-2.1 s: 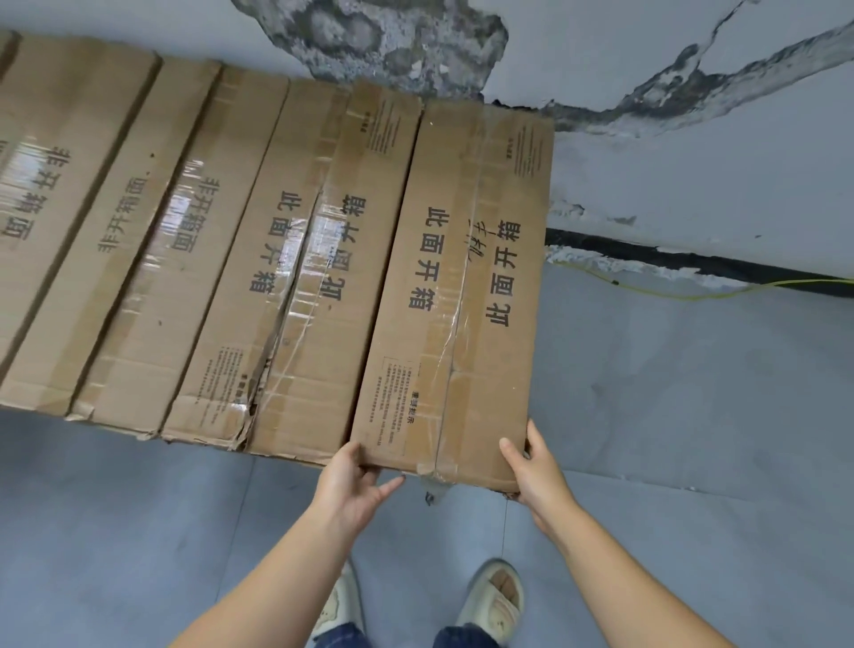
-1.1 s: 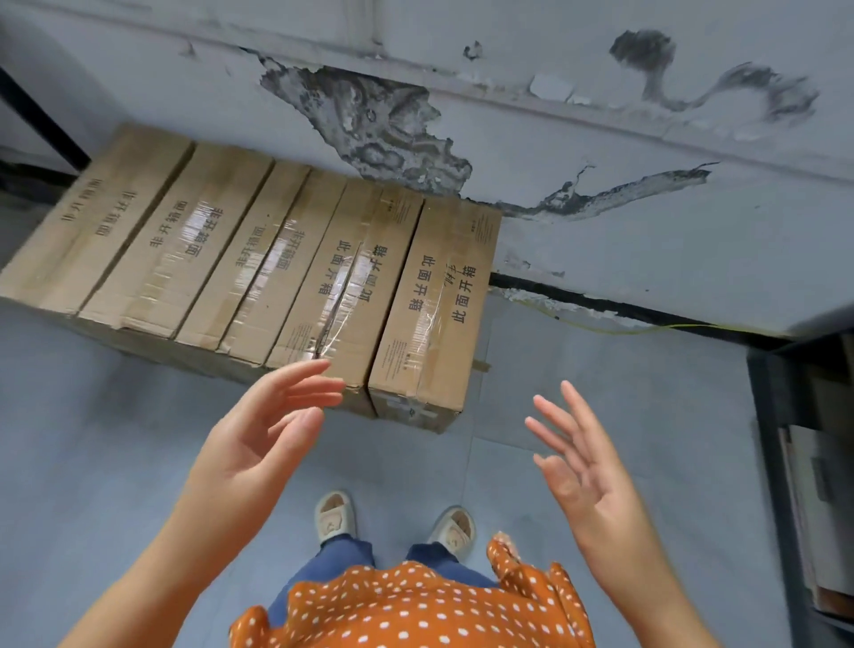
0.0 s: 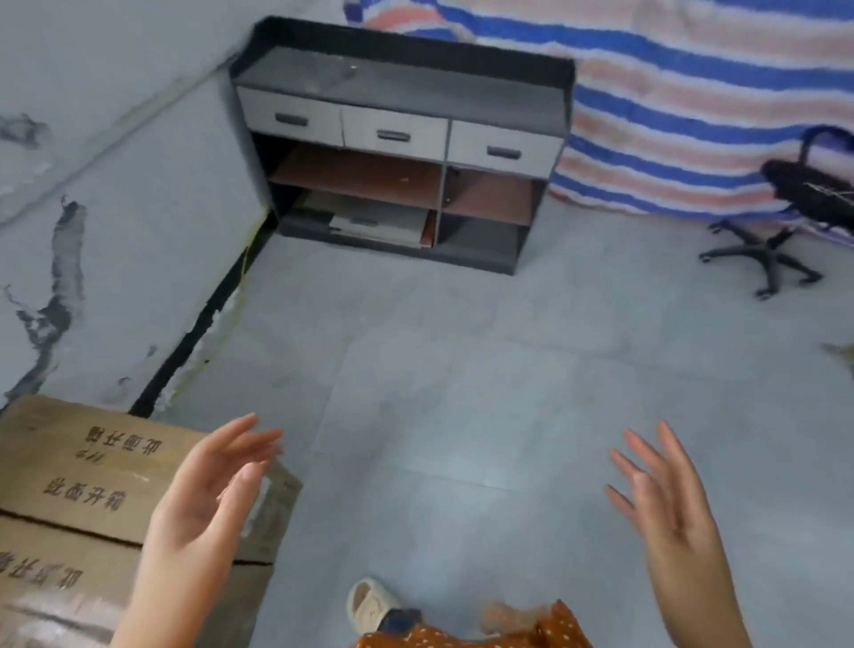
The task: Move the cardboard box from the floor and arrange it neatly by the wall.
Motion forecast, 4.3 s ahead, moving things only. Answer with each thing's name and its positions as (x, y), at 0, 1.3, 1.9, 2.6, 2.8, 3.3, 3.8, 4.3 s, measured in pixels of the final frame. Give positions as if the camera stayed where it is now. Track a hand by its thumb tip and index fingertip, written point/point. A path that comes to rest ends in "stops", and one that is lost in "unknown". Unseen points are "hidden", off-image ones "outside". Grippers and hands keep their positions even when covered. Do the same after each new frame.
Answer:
left hand: (265, 464)/(268, 415) outside outside outside outside outside outside outside
right hand: (650, 484)/(665, 421) outside outside outside outside outside outside outside

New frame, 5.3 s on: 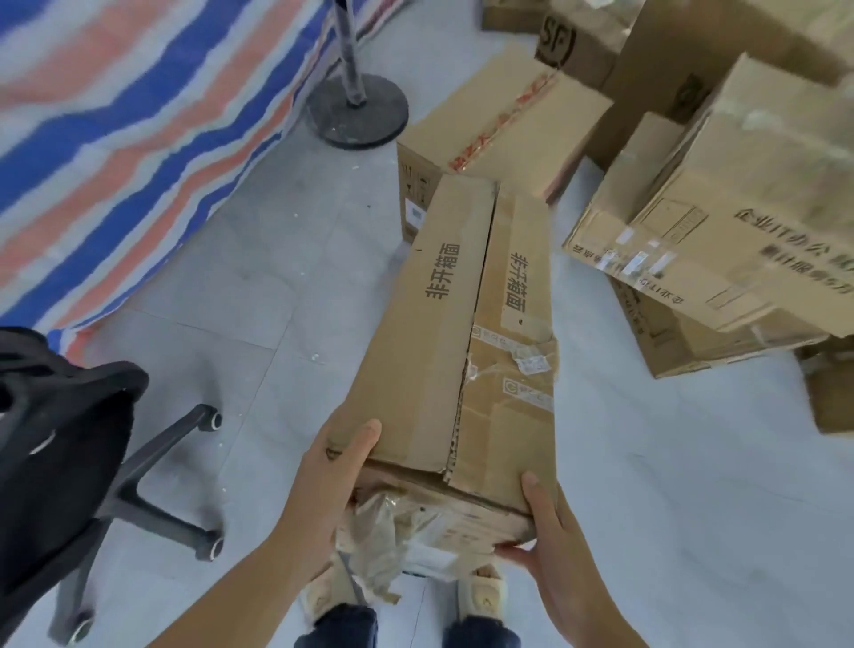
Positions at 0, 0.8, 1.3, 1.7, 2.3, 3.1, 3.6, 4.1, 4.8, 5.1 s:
narrow cardboard box with dangling tape: (460, 347) outside hidden hidden hidden hidden hidden hidden hidden hidden

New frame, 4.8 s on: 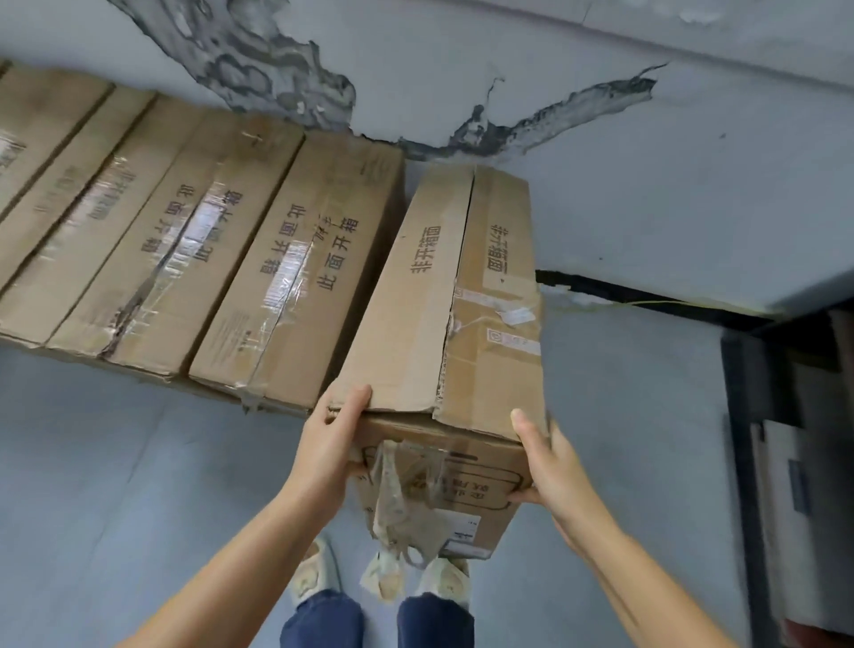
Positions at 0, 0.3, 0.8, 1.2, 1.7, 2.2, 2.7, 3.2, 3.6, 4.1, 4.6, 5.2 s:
narrow cardboard box with dangling tape: (451, 327) (418, 334) (412, 291) (410, 296) (406, 303) (406, 303) (406, 303) (406, 303) hidden hidden hidden hidden
left hand: (363, 382)/(366, 374) (350, 440)/(341, 418) (329, 386)/(336, 386) (323, 410)/(327, 402) (230, 387)/(241, 353) unknown
right hand: (515, 407)/(512, 393) (456, 456)/(465, 437) (429, 395)/(433, 382) (429, 404)/(431, 393) (456, 409)/(468, 358) unknown

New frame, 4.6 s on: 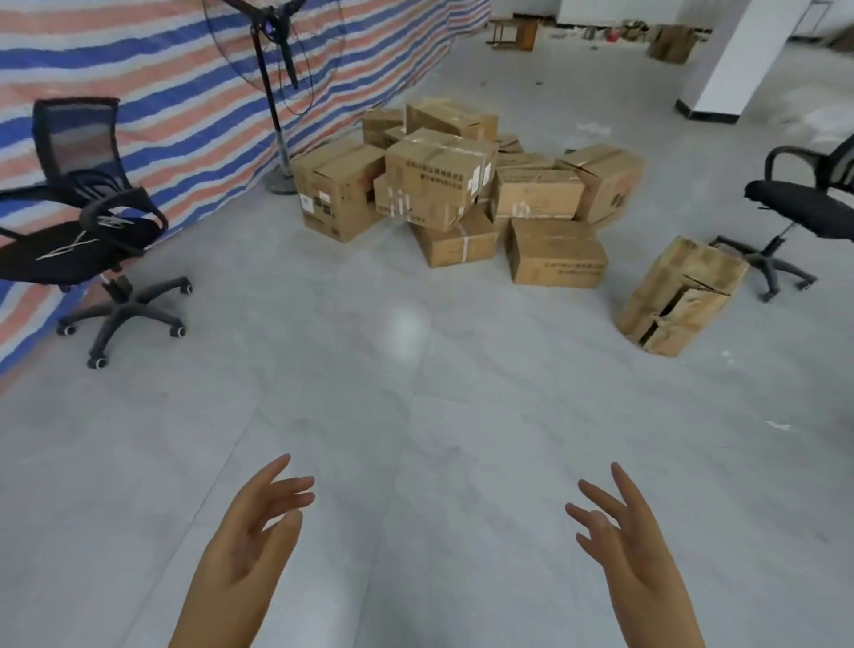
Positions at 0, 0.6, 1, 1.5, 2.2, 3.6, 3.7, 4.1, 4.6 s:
wide cardboard box with clear tape and green logos: (440, 174) (440, 174) (440, 174) (440, 174) (440, 174) (442, 161) (442, 154) (442, 126) (443, 110)
left hand: (287, 515)/(299, 462) (426, 282)/(429, 259) (423, 214)/(422, 199) (387, 134)/(389, 117) (388, 94)/(389, 81) (393, 137)/(398, 131) (392, 132)/(397, 127) (386, 100)/(390, 101) (390, 79)/(392, 71)
right hand: (587, 522)/(600, 461) (593, 285)/(601, 266) (541, 199)/(545, 191) (475, 126)/(481, 125) (463, 89)/(470, 89) (479, 152)/(479, 151) (482, 142)/(479, 139) (483, 111)/(481, 109) (494, 92)/(491, 91)

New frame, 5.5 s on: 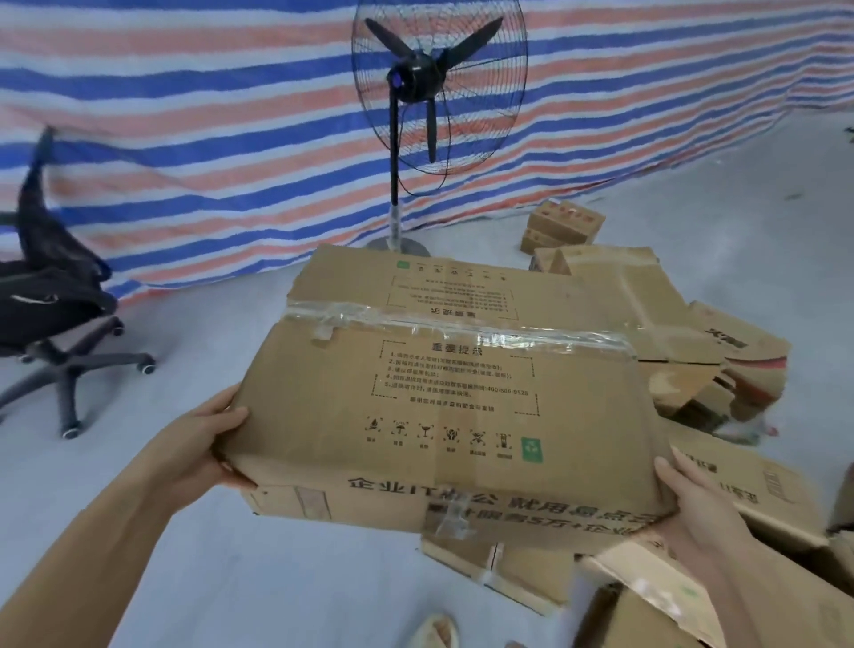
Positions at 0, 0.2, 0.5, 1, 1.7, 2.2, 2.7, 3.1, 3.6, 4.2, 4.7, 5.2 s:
wide cardboard box with clear tape and green logos: (447, 394) (396, 446) (240, 590) outside hidden hidden hidden hidden hidden hidden hidden hidden
left hand: (244, 413)/(262, 387) (143, 517)/(164, 478) outside unknown
right hand: (653, 457)/(637, 432) (628, 500)/(609, 468) (499, 550)/(492, 512) outside unknown

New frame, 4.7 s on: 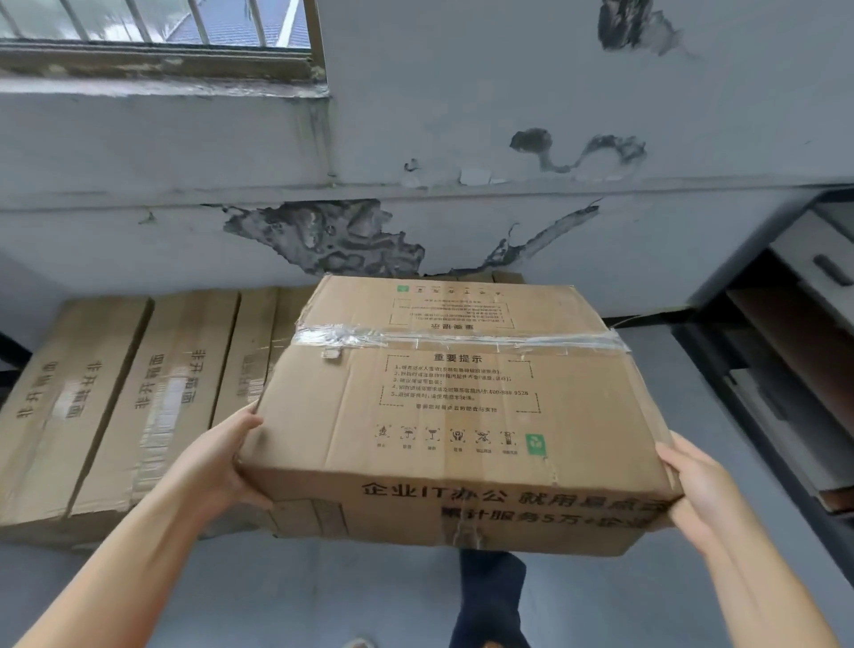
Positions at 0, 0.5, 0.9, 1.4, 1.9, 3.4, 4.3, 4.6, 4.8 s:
wide cardboard box with clear tape and green logos: (454, 408) (468, 325) (455, 339) (455, 301) (466, 310) (466, 310) hidden hidden hidden
left hand: (269, 434)/(270, 405) (373, 345)/(378, 321) (385, 373)/(365, 381) (391, 337)/(387, 338) (406, 325)/(382, 323) (606, 458)/(659, 442) unknown
right hand: (655, 443)/(635, 423) (611, 313)/(598, 303) (574, 360)/(578, 354) (569, 322)/(566, 319) (574, 309)/(581, 303) outside unknown

